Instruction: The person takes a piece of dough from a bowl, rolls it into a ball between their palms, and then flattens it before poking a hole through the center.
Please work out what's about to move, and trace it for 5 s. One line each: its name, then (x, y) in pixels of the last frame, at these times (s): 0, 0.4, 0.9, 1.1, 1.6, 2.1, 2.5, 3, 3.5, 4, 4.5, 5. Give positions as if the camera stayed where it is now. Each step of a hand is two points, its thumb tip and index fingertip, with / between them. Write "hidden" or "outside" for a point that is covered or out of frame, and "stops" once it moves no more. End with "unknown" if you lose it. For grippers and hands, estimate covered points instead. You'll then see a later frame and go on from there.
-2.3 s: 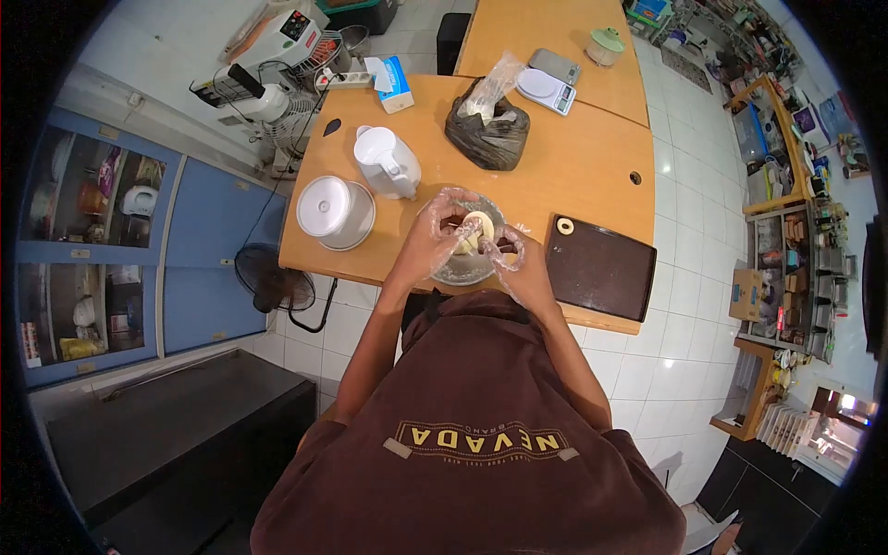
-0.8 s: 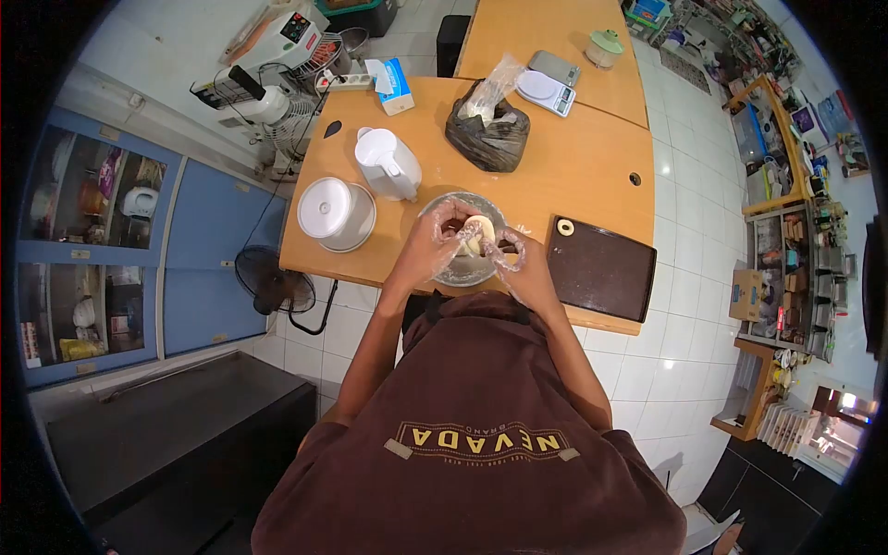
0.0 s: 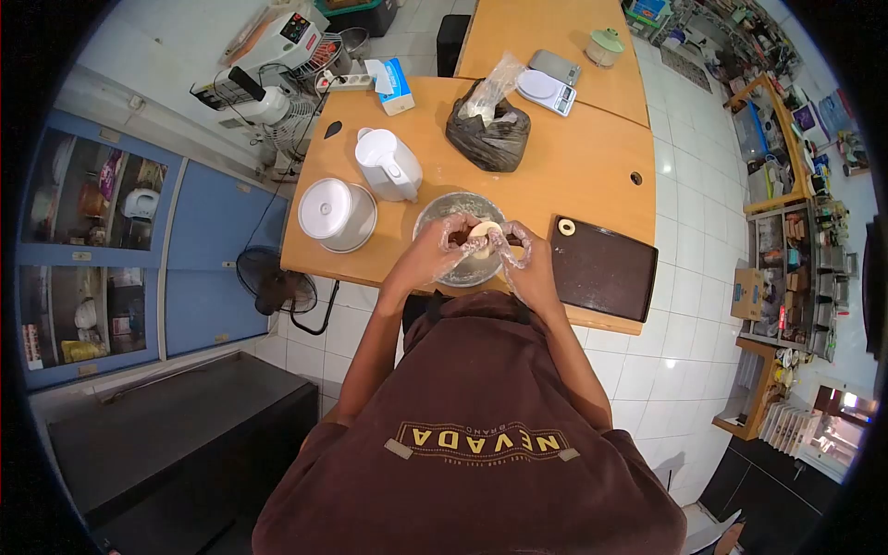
pale dough ring: (484, 234) (481, 237) (483, 230) (486, 231) (485, 234) (486, 233) (471, 236) (466, 236) (464, 237) (453, 237) (448, 243) (445, 241)
left hand: (476, 242)/(483, 230) (478, 236)/(481, 221) (474, 235)/(478, 219) (476, 236)/(481, 223) (478, 239)/(483, 220) (476, 244)/(482, 221) (468, 239)/(470, 214) (461, 237)/(463, 218) (463, 233)/(462, 219) (452, 235)/(451, 219) (443, 243)/(445, 237) (443, 243)/(445, 230)
right hand: (491, 241)/(495, 233) (488, 245)/(492, 237) (489, 240)/(492, 234) (490, 236)/(494, 231) (490, 239)/(493, 232) (491, 238)/(493, 232) (478, 245)/(481, 235) (470, 249)/(474, 239) (471, 250)/(474, 241) (462, 250)/(464, 244) (457, 248)/(457, 240) (457, 251)/(461, 247)

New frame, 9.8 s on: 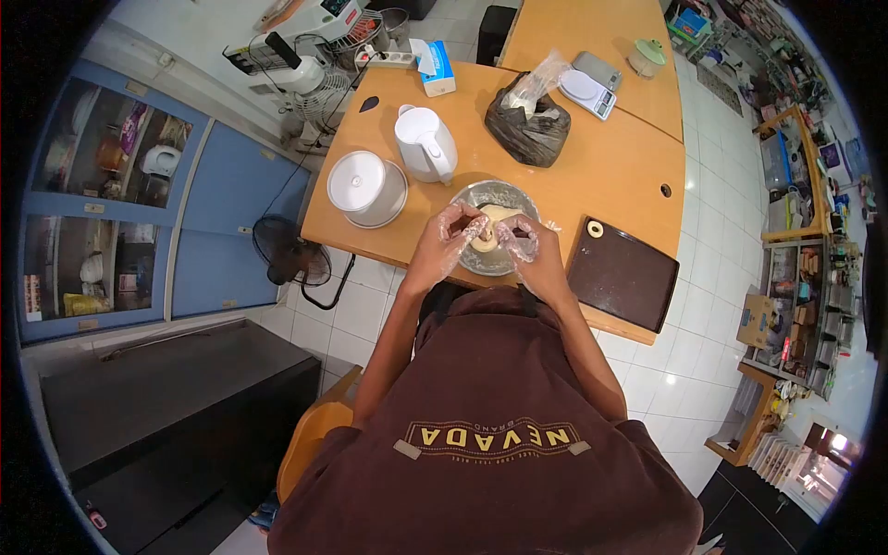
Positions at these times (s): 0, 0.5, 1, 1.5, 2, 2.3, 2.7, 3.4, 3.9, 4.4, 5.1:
left hand: (484, 223)/(482, 222) (484, 217)/(483, 218) (479, 215)/(482, 221) (478, 215)/(481, 219) (484, 212)/(485, 214) (486, 214)/(488, 216) (482, 214)/(484, 211) (479, 214)/(482, 207) (476, 213)/(481, 208) (471, 211)/(474, 201) (480, 214)/(484, 208)
right hand: (497, 236)/(501, 230) (497, 239)/(500, 230) (493, 240)/(496, 230) (492, 238)/(496, 229) (508, 217)/(496, 217) (507, 221)/(496, 217) (506, 223)/(496, 220) (509, 218)/(498, 213) (508, 219)/(498, 216) (505, 221)/(493, 217) (499, 216)/(490, 217)

